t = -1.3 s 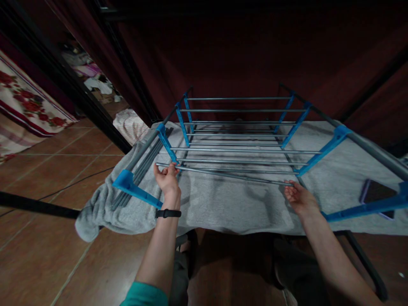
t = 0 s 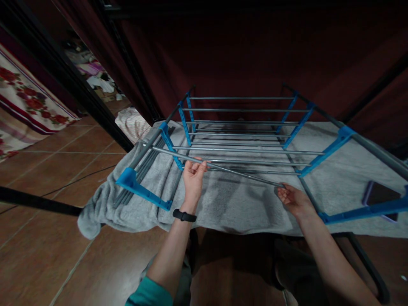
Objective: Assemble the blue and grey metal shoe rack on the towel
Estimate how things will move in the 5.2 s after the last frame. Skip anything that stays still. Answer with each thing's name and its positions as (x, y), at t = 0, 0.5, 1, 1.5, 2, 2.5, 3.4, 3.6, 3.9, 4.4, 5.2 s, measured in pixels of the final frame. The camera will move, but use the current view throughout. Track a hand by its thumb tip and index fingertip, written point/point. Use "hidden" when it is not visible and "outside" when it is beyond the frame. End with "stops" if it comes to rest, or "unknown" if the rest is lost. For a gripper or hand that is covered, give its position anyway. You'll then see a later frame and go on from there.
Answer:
grey metal rod: (218, 167) (225, 169) (206, 162) (198, 160) (192, 156) (192, 154) (185, 146) (183, 143) (179, 140) (179, 133) (210, 92)
left hand: (207, 163)/(201, 161) (223, 169)/(217, 167) (220, 167)/(214, 164) (218, 166)/(213, 164) (221, 167)/(217, 165) (223, 169)/(219, 167) (235, 176)/(231, 174) (238, 179)/(235, 176) (241, 182)/(238, 180) (244, 185)/(243, 183) (220, 173)/(222, 169)
right hand: (284, 188)/(285, 184) (291, 189)/(294, 186) (276, 188)/(275, 184) (269, 188)/(267, 183) (266, 186)/(265, 184) (262, 189)/(259, 193) (258, 193)/(257, 192) (255, 195)/(255, 192) (255, 195)/(254, 193) (254, 195)/(252, 195) (265, 188)/(261, 187)

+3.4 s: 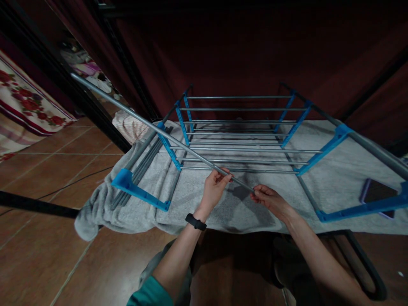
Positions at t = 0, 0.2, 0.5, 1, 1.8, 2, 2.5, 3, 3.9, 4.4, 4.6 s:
grey metal rod: (182, 146) (180, 143) (176, 140) (175, 133) (206, 92) (273, 107) (305, 150) (298, 186) (302, 162) (235, 93) (218, 101)
left hand: (233, 176)/(229, 173) (235, 178)/(232, 176) (238, 182)/(235, 180) (242, 184)/(240, 183) (217, 173)/(219, 169) (217, 175)/(220, 172) (227, 182)/(230, 183) (224, 187)/(234, 184) (230, 185)/(233, 186) (231, 178)/(233, 178) (239, 182)/(240, 181)
right hand: (255, 192)/(254, 191) (253, 194)/(253, 192) (253, 194)/(252, 192) (252, 194)/(250, 195) (263, 187)/(259, 186) (263, 187)/(260, 185) (263, 187)/(260, 185) (263, 187)/(260, 188) (258, 189)/(255, 188) (257, 187)/(257, 182) (250, 193)/(249, 185)

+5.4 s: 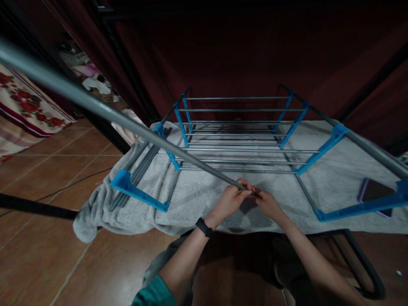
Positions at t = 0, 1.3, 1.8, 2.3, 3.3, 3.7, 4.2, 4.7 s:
grey metal rod: (159, 141) (213, 189) (227, 182) (235, 176) (238, 175) (237, 175) (238, 175) (242, 176)
left hand: (252, 192)/(252, 192) (248, 188)/(247, 185) (245, 184)/(243, 181) (228, 172)/(227, 174) (213, 167)/(215, 172) (212, 167)/(214, 173) stops
right hand: (249, 197)/(244, 192) (285, 182)/(285, 180) (293, 183)/(292, 182) stops

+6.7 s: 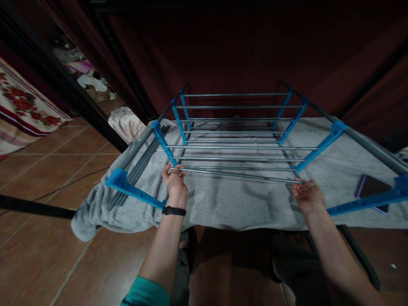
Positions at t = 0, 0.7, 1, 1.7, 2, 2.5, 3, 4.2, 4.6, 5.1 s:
left hand: (179, 168)/(171, 166) (186, 164)/(185, 166) (188, 167)/(188, 167) (196, 173)/(195, 171) (200, 173)/(199, 171) (205, 175)/(204, 173) (199, 174)/(197, 171) (221, 179)/(223, 173) (220, 183)/(226, 180) (220, 185)/(226, 182)
right hand: (303, 185)/(308, 180) (301, 184)/(305, 180) (299, 184)/(303, 181) (281, 181)/(282, 179) (277, 182)/(280, 178) (273, 179)/(276, 178) (278, 177)/(280, 177) (284, 177)/(282, 177) (287, 179)/(283, 177) (288, 180)/(284, 178)

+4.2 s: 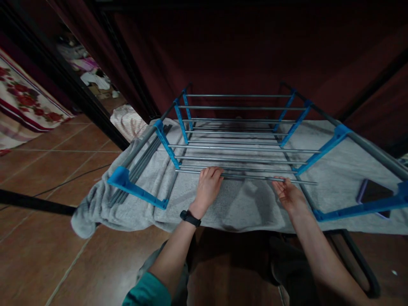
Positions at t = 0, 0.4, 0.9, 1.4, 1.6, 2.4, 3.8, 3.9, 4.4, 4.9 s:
grey metal rod: (245, 177) (245, 179) (247, 180) (247, 182) (247, 182) (235, 176) (243, 161) (244, 160) (246, 154) (246, 152)
left hand: (222, 180)/(224, 173) (220, 184)/(227, 180) (221, 185)/(227, 183) (221, 186)/(226, 182) (220, 185)/(226, 181) (207, 179)/(214, 175) (213, 172)/(214, 168) (214, 171)/(215, 167) (215, 166)/(216, 162) (214, 162)/(217, 158)
right hand: (285, 179)/(283, 179) (288, 182)/(284, 179) (289, 183)/(285, 180) (289, 184)/(285, 181) (288, 184)/(285, 181) (275, 171)/(275, 174) (291, 149)/(288, 152) (294, 146)/(291, 149) (295, 140)/(293, 143) (297, 140)/(293, 142)

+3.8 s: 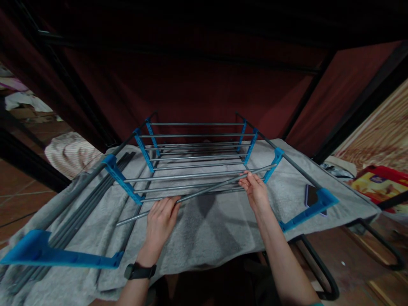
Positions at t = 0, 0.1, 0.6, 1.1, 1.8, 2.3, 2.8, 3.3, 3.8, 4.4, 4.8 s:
grey metal rod: (209, 189) (210, 188) (211, 181) (210, 179) (207, 172) (202, 165) stops
left hand: (179, 205)/(180, 200) (180, 204)/(182, 199) (181, 198)/(183, 193) (180, 194)/(182, 189) (151, 189)/(155, 176) (144, 178)/(141, 167) (148, 175)/(145, 160) (145, 177)/(143, 164) (143, 176)/(142, 164) (126, 178)/(123, 176) (118, 175)/(111, 168)
right hand: (248, 172)/(247, 175) (249, 170)/(248, 172) (249, 164)/(249, 166) (250, 164)/(249, 165) (250, 162)/(250, 163) (249, 161)/(250, 161) stops

